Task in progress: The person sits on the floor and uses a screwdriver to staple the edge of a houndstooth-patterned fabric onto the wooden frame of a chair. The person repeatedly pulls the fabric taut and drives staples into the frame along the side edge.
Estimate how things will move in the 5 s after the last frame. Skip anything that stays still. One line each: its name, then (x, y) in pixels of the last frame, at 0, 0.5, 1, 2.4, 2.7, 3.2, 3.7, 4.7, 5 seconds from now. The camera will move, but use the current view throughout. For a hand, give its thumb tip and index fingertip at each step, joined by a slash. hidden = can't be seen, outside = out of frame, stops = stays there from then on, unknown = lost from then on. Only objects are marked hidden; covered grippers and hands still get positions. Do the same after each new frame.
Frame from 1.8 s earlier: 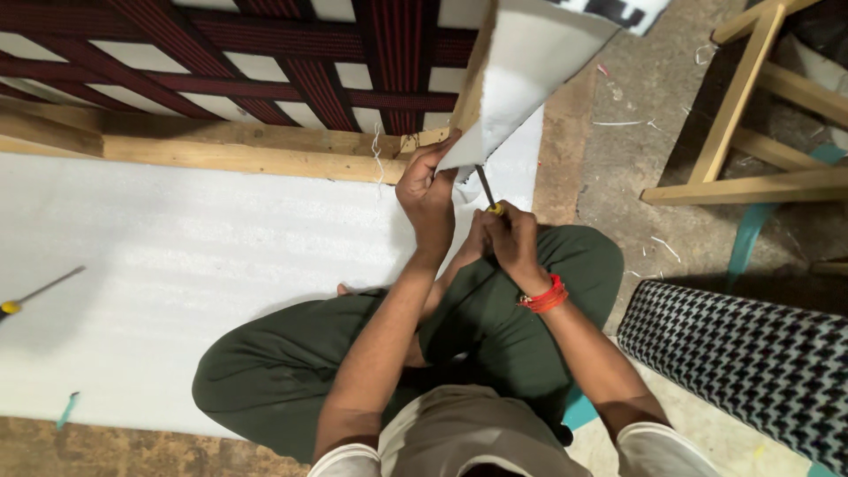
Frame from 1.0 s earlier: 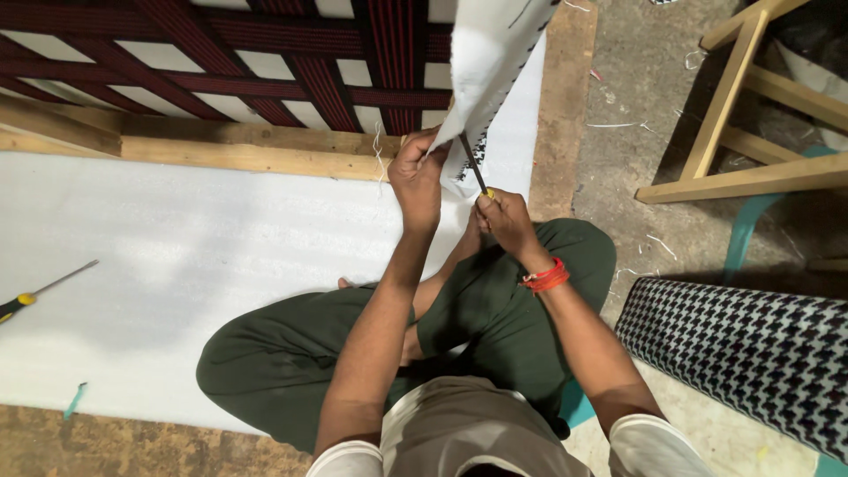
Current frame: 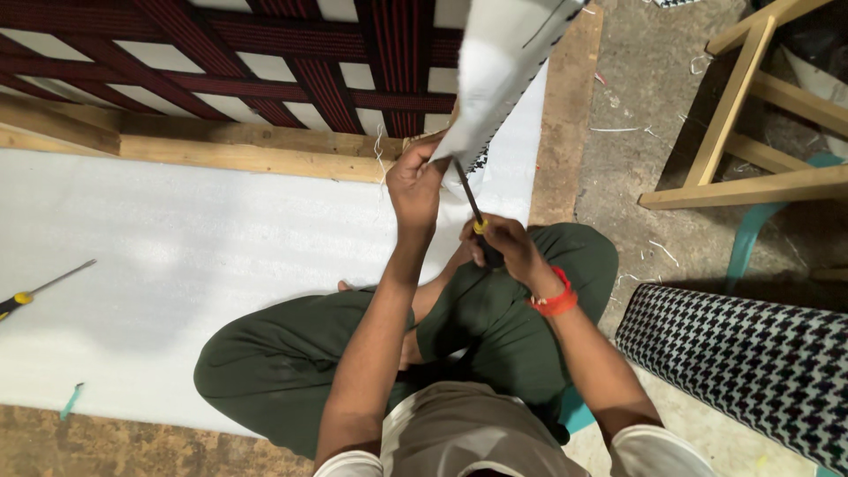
black and yellow screwdriver: (478, 221) (504, 254) (513, 257) (533, 184) (531, 182) (516, 244) (518, 182) (613, 209) (616, 218)
houndstooth fabric with white backing: (504, 69) (500, 72) (504, 73) (560, 57) (553, 54) (549, 52) (544, 51) (553, 21) (543, 34)
left hand: (446, 156)/(450, 143) (456, 147)/(456, 130) (464, 169)/(463, 161) (479, 170)/(493, 158) (476, 170)/(489, 158) (475, 169)/(488, 155) (468, 172)/(488, 153) (558, 147)/(544, 110) (587, 143)/(552, 98)
right hand: (487, 226)/(466, 236) (511, 270)/(487, 261) (518, 272)/(496, 258) (534, 217)/(543, 202) (531, 214)/(538, 201) (524, 213)/(521, 200) (521, 202)/(523, 177) (595, 234)/(585, 226) (599, 242)/(587, 229)

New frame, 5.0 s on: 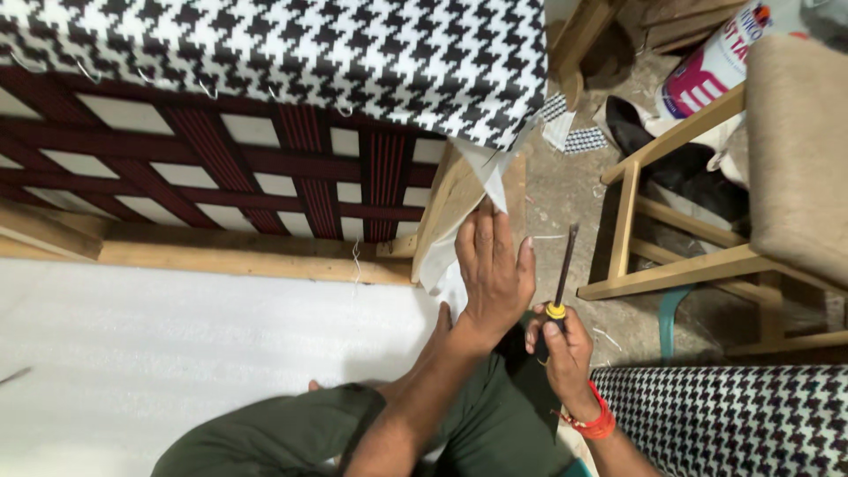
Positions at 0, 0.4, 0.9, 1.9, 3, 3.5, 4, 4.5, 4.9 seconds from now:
black and yellow screwdriver: (558, 302) (525, 299) (507, 306) (484, 342) (468, 318) (458, 330) (448, 333) stops
houndstooth fabric with white backing: (488, 170) (459, 188) (452, 186) hidden (443, 195) (456, 191) (449, 200) (449, 207) (445, 207)
left hand: (527, 241)/(499, 209) (444, 205)/(435, 196) (388, 112)/(407, 130) unknown
right hand: (548, 323)/(537, 313) (516, 331)/(514, 311) (502, 333)/(499, 318) (498, 380)/(498, 346) (481, 349)/(478, 318) (468, 356)/(466, 330) (454, 361)/(458, 335) (453, 364)/(456, 338) (447, 361)/(450, 334)

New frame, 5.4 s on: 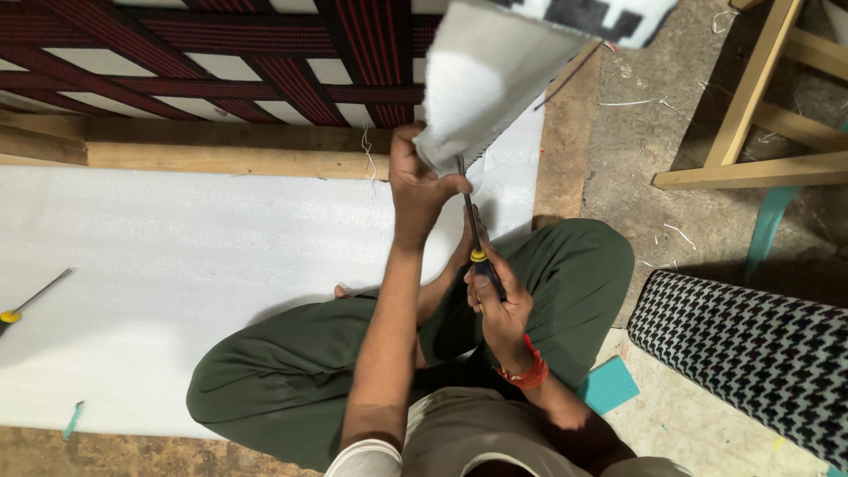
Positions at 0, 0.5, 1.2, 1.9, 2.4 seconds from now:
black and yellow screwdriver: (477, 246) (476, 249) (492, 240) (538, 255) (566, 320)
houndstooth fabric with white backing: (484, 86) (484, 84) (478, 76) (511, 99) (511, 99)
left hand: (467, 178)/(436, 135) (457, 167)/(432, 162) (447, 161)/(436, 150) (495, 401)/(496, 384) outside
right hand: (481, 277)/(485, 245) (473, 281)/(482, 249) (497, 269)/(503, 240) (533, 292)/(530, 263) (567, 369)/(558, 329)

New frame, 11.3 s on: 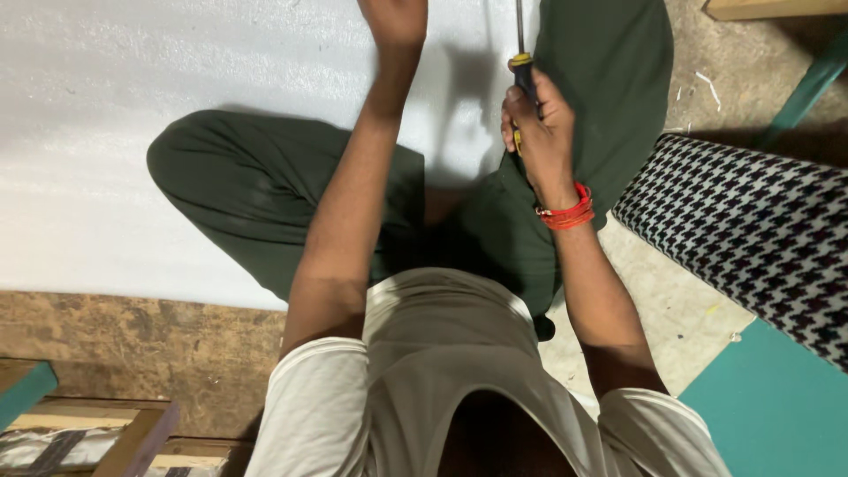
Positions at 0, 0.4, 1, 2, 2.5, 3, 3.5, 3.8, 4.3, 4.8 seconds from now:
black and yellow screwdriver: (521, 53) (516, 37) (521, 133) (491, 173) (495, 132) (515, 48) (509, 31) (501, 42) (500, 51) (507, 48)
right hand: (512, 93)/(510, 69) (504, 88)/(507, 60) (525, 179)/(514, 141) (519, 183)/(483, 187) (498, 182)/(518, 127) (533, 106)/(536, 52) (526, 96)/(529, 38) (516, 104)/(519, 49) (516, 118)/(521, 52) (516, 114)/(531, 52)

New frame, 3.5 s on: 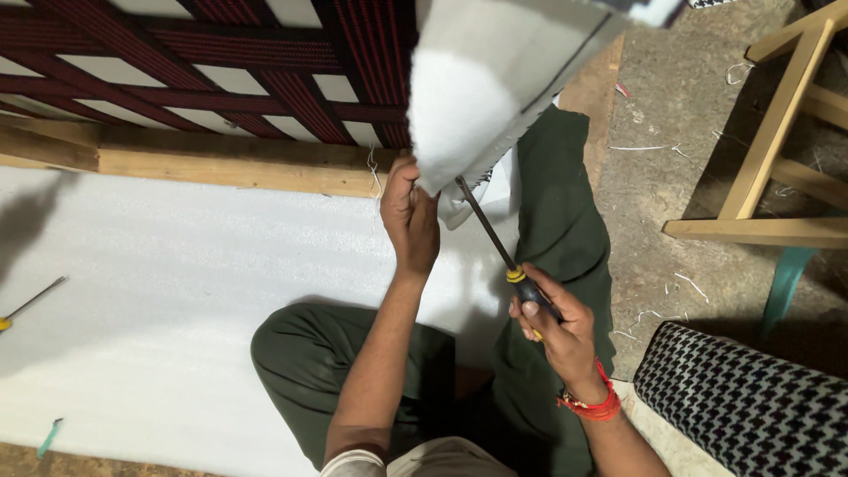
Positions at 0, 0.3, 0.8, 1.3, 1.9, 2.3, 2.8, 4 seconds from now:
black and yellow screwdriver: (510, 265) (505, 273) (502, 284) (508, 281) (524, 260) (524, 259) (523, 268) (517, 248)
houndstooth fabric with white backing: (484, 86) (488, 96) (490, 105) (486, 107) (475, 100) (438, 127) (460, 134) (452, 125)
left hand: (427, 188)/(434, 171) (469, 193)/(458, 170) (469, 194)/(463, 180) (462, 190)/(464, 181) (466, 194)/(468, 196) (463, 196)/(465, 196) (456, 200)/(458, 196) (452, 198)/(453, 185)
right hand: (528, 308)/(525, 269) (520, 314)/(518, 277) (519, 329)/(517, 283) (520, 324)/(525, 283) (534, 291)/(537, 258) (538, 293)/(537, 256) (540, 302)/(535, 265) (513, 262)/(517, 229)

